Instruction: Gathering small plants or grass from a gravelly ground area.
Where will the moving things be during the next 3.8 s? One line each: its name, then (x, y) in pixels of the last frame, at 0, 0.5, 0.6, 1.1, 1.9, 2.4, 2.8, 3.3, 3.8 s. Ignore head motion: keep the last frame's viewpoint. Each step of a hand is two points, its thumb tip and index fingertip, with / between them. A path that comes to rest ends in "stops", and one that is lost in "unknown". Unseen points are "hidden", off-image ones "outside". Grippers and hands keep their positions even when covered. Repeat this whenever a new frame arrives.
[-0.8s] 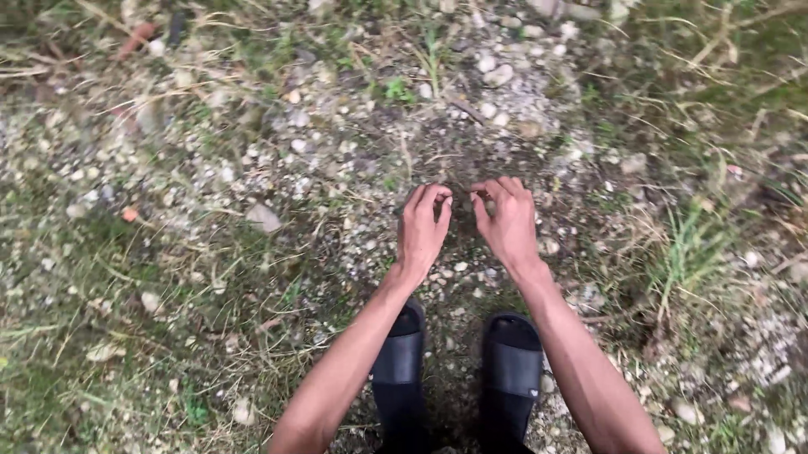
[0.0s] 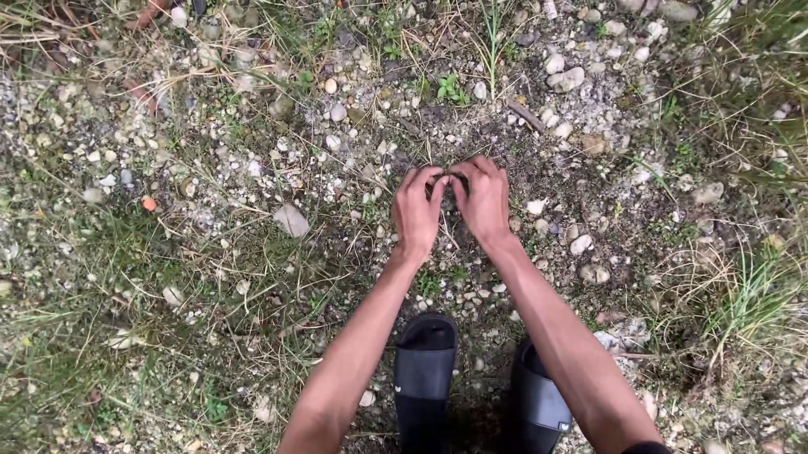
thin grass stem: (447, 177) (449, 178) (453, 178) (579, 190) (724, 350) hidden hidden hidden hidden
tuft of long green grass: (747, 300) (747, 300) (747, 300) (747, 300) (747, 300) (747, 300) (747, 300) (726, 322) (734, 321)
left hand: (442, 184)/(439, 170) (443, 180)/(442, 179) (446, 183)/(445, 181) (567, 198)/(561, 193) (725, 345)/(719, 339) (685, 331)/(686, 320) (699, 342)/(698, 291) (689, 353)/(680, 293) (684, 347)/(686, 309)
right hand: (457, 179)/(455, 167) (454, 185)/(455, 182) (459, 188)/(459, 181) (571, 208)/(575, 202) (721, 358)/(727, 355) (738, 393)/(743, 388) (734, 371)/(775, 383) (694, 366)/(728, 372) (690, 361)/(727, 360)

